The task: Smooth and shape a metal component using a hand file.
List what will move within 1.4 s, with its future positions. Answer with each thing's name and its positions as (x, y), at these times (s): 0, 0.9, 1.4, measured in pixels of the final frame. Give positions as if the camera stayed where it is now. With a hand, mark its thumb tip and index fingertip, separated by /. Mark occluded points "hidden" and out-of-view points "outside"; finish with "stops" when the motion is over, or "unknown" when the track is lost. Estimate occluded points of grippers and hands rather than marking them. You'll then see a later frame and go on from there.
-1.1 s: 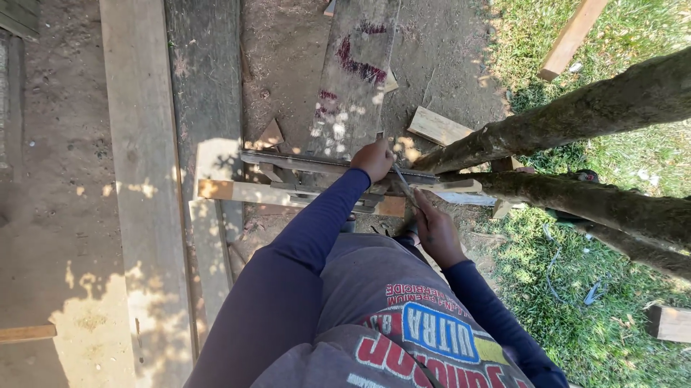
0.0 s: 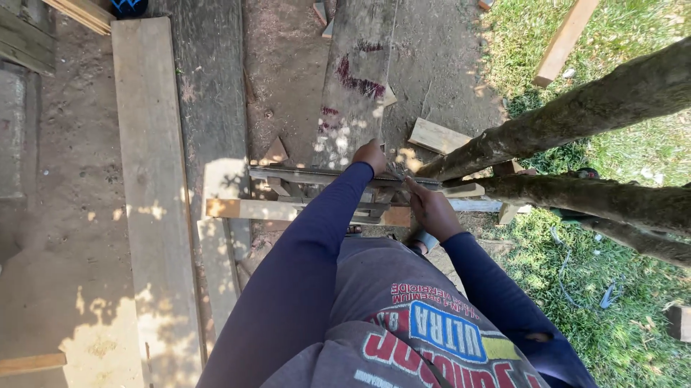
left hand: (382, 155)/(377, 145) (387, 165)/(377, 159) (389, 165)/(383, 160)
right hand: (411, 196)/(407, 175) (409, 208)/(406, 186) (413, 211)/(412, 188)

